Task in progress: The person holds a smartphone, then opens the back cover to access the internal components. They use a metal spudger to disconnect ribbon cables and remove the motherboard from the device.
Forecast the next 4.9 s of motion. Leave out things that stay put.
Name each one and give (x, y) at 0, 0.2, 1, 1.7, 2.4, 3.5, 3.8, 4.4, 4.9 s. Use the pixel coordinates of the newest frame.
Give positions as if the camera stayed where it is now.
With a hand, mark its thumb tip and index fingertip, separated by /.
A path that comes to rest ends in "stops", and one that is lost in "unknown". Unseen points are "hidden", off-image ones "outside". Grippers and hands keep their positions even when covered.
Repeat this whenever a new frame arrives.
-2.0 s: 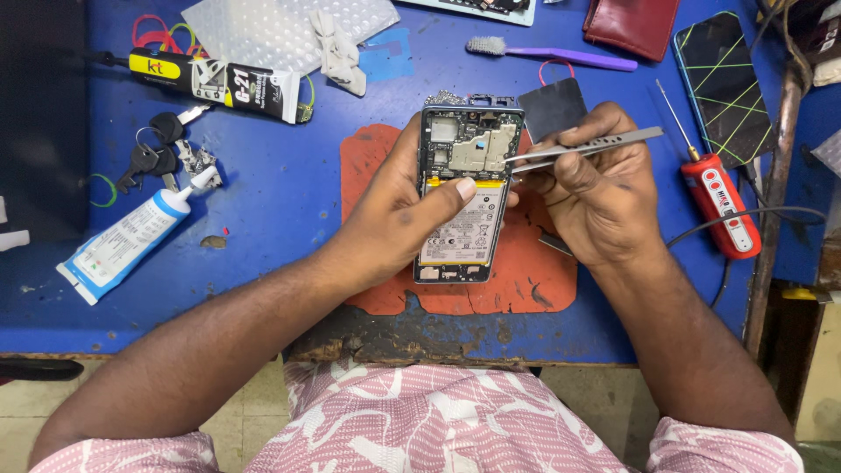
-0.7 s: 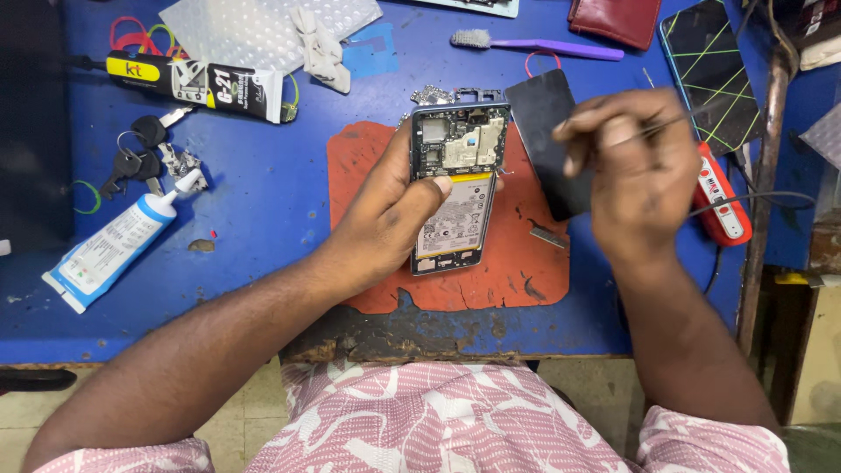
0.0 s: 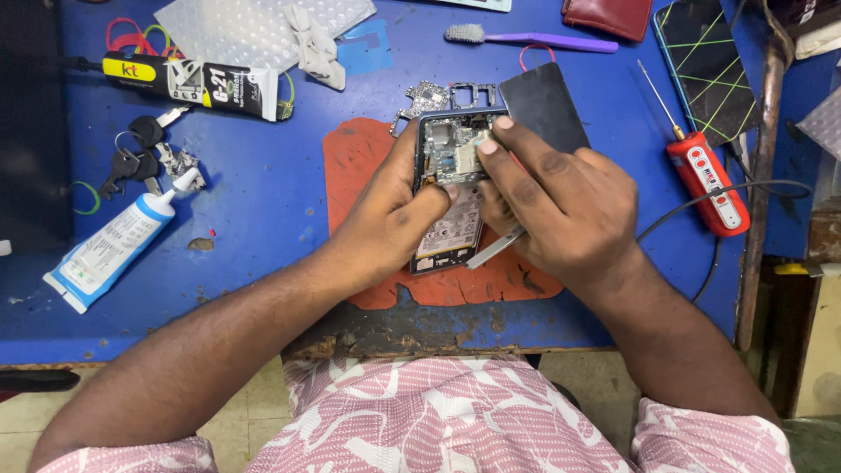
opened smartphone: (453, 194) (455, 196) (441, 177) (450, 190) (455, 191) (458, 195) (459, 194) (450, 195) (447, 193)
phone motherboard: (463, 152) (468, 148) (542, 106) (538, 112) (474, 138) (474, 143) (473, 142) (465, 139) (457, 136)
metal tweezers: (519, 233) (541, 229) (651, 135) (582, 186) (516, 234) (535, 213) (537, 213) (537, 212) (552, 210)
left hand: (454, 189)/(465, 128) (451, 189)/(464, 125) (430, 171)/(446, 100) (440, 181)/(461, 112) (454, 181)/(465, 123) (454, 188)/(468, 128) (453, 188)/(468, 129) (456, 170)/(461, 130) (455, 171)/(459, 128)
right hand: (488, 168)/(491, 143) (521, 153)/(523, 134) (579, 134)/(574, 126) (558, 136)/(577, 125) (501, 177)/(500, 156) (494, 181)/(487, 160) (494, 182)/(488, 157) (504, 178)/(483, 148) (503, 172)/(499, 153)

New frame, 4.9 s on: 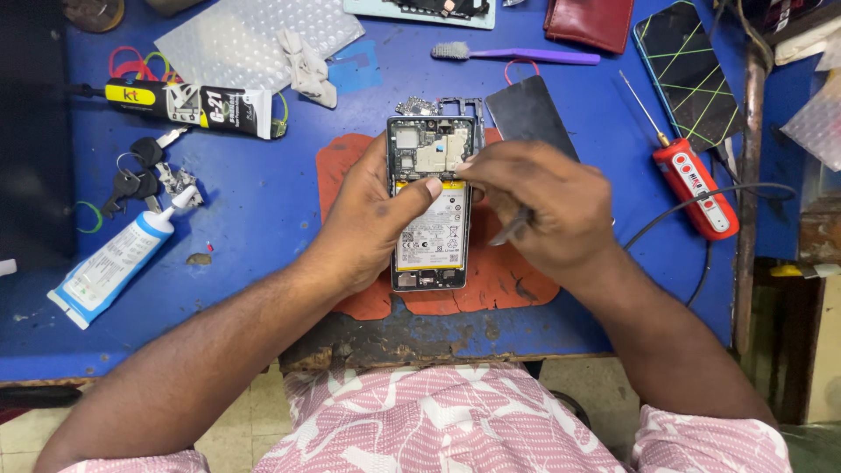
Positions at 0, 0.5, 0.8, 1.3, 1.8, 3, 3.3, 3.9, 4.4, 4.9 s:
opened smartphone: (431, 202) (419, 193) (416, 192) (423, 199) (427, 202) (438, 218) (437, 218) (435, 217) (424, 205) (424, 208)
phone motherboard: (438, 148) (418, 135) (414, 134) (428, 142) (433, 146) (449, 162) (449, 163) (446, 161) (428, 147) (428, 149)
metal tweezers: (528, 214) (562, 175) (551, 183) (544, 149) (540, 142) (551, 155) (550, 157) (549, 163) (553, 151) (544, 166)
left hand: (437, 181)/(440, 141) (421, 167)/(427, 130) (416, 165)/(426, 130) (422, 173)/(433, 135) (430, 176)/(443, 138) (441, 192)/(458, 153) (441, 194)/(456, 153) (437, 193)/(452, 151) (423, 178)/(436, 142) (424, 182)/(436, 145)
right hand: (481, 180)/(474, 162) (540, 178)/(529, 174) (496, 185)/(518, 176) (503, 169)/(533, 133) (508, 164)/(540, 128) (519, 181)/(554, 142) (518, 185)/(553, 148) (517, 190)/(551, 154) (511, 172)/(553, 145) (503, 179)/(539, 158)

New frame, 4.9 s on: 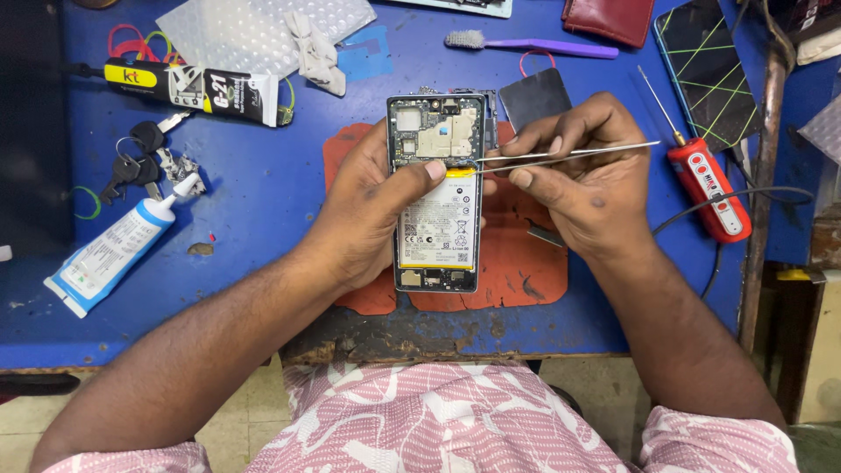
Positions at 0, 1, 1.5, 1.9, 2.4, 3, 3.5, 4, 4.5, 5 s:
metal tweezers: (565, 155) (567, 159) (568, 162) (570, 165) (573, 168) (577, 166) (545, 214) (522, 222) (519, 224) (513, 218)
left hand: (438, 167)/(451, 128) (441, 167)/(454, 127) (443, 166)/(458, 130) (445, 175)/(459, 131) (455, 174)/(460, 135) (451, 174)/(456, 136) (449, 174)/(446, 143) stops
right hand: (521, 167)/(560, 146) (525, 168)/(566, 147) (527, 172)/(569, 157) (526, 175)/(568, 160) (526, 176)/(568, 158) (537, 178)/(579, 155) (489, 189)/(487, 166) (477, 188)/(471, 174) stops

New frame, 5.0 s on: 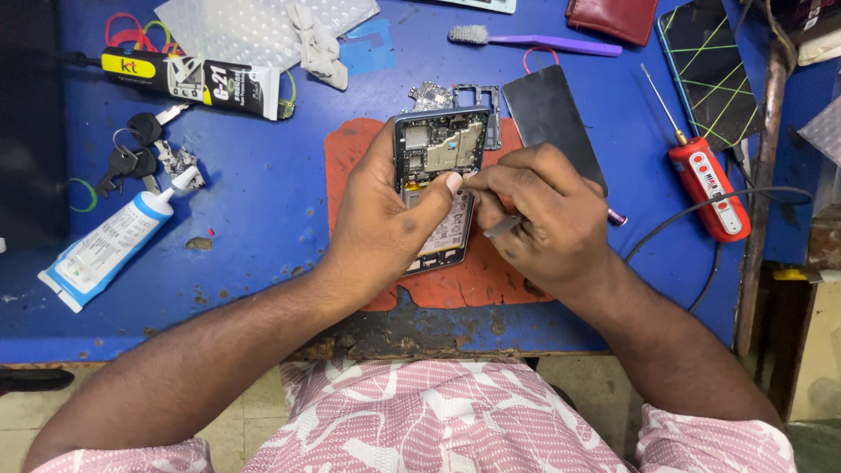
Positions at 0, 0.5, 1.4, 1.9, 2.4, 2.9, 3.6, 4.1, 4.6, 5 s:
opened smartphone: (439, 194) (442, 200) (461, 213) (472, 213) (478, 206) (475, 203) stops
phone motherboard: (449, 146) (452, 153) (476, 170) (491, 166) (498, 165) (495, 167) (485, 169) stops
metal tweezers: (516, 219) (568, 191) (560, 172) (568, 168) (575, 166) (573, 170) (565, 175) stops
left hand: (454, 178)/(449, 144) (455, 186)/(454, 146) (451, 182)/(475, 166) (437, 175)/(478, 165) (451, 191)/(478, 158) (450, 193)/(473, 150) (450, 190)/(464, 156) (458, 191)/(465, 161) stops
right hand: (477, 186)/(478, 177) (506, 168)/(510, 152) (499, 171)/(504, 154) (502, 171)/(512, 148) (511, 168)/(517, 144) (505, 171)/(518, 148) (498, 176)/(510, 154) stops

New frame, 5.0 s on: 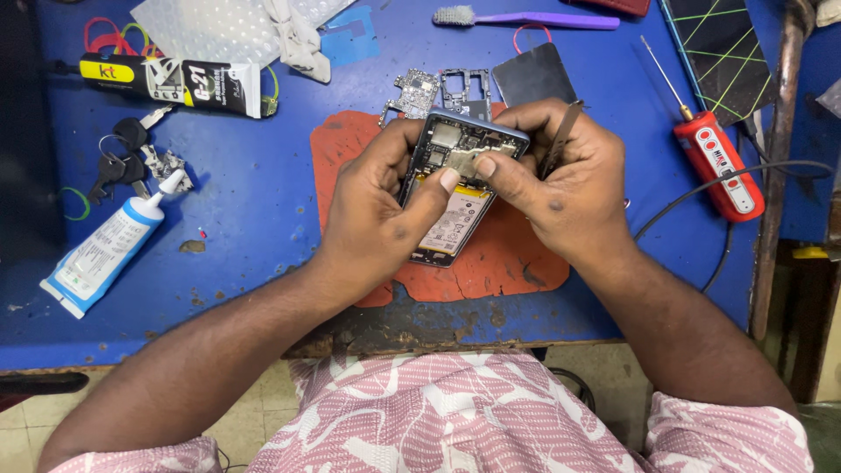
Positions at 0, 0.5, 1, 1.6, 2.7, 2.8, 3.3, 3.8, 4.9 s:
opened smartphone: (459, 192) (454, 193) (454, 190) (455, 192) (432, 164) stops
phone motherboard: (472, 154) (464, 155) (463, 152) (463, 155) (418, 115) stops
metal tweezers: (552, 155) (547, 158) (544, 159) (544, 160) (494, 202) (494, 202) (518, 197) (505, 195) (470, 230)
left hand: (450, 181)/(450, 149) (451, 182)/(446, 148) (454, 181)/(447, 143) (459, 180)/(445, 147) (418, 141)/(419, 117) (417, 141)/(418, 116) (415, 138)/(413, 108) (415, 138)/(414, 110) (343, 105)/(414, 76)
right hand: (484, 159)/(498, 131) (480, 162)/(493, 133) (477, 161)/(491, 136) (476, 164)/(490, 139) (464, 171)/(438, 137) (463, 174)/(436, 139) (478, 155)/(457, 136) (472, 161)/(444, 130) (446, 196)/(410, 162)

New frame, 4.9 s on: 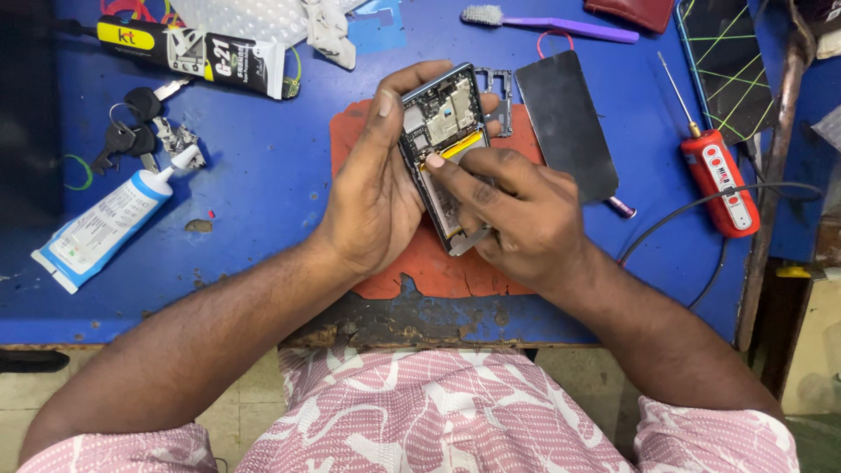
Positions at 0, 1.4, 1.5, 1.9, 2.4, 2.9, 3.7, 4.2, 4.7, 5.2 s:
opened smartphone: (453, 160) (379, 81) (376, 79) (443, 118) (462, 114) (468, 115) (474, 120) stops
phone motherboard: (445, 113) (350, 25) (349, 24) (414, 79) (431, 84) (434, 85) (443, 88) stops
metal tweezers: (489, 229) (525, 188) (525, 188) hidden hidden hidden hidden hidden hidden hidden
left hand: (377, 95)/(446, 73) (266, 20)/outside (277, 41)/outside (348, 101)/outside (450, 149)/outside (469, 170)/outside (474, 168)/(426, 10) stops
right hand: (464, 195)/(437, 157) (469, 172)/(489, 135) (458, 182)/(478, 132) (431, 213)/(462, 121) (471, 190)/(468, 125) (480, 185)/(470, 118) stops

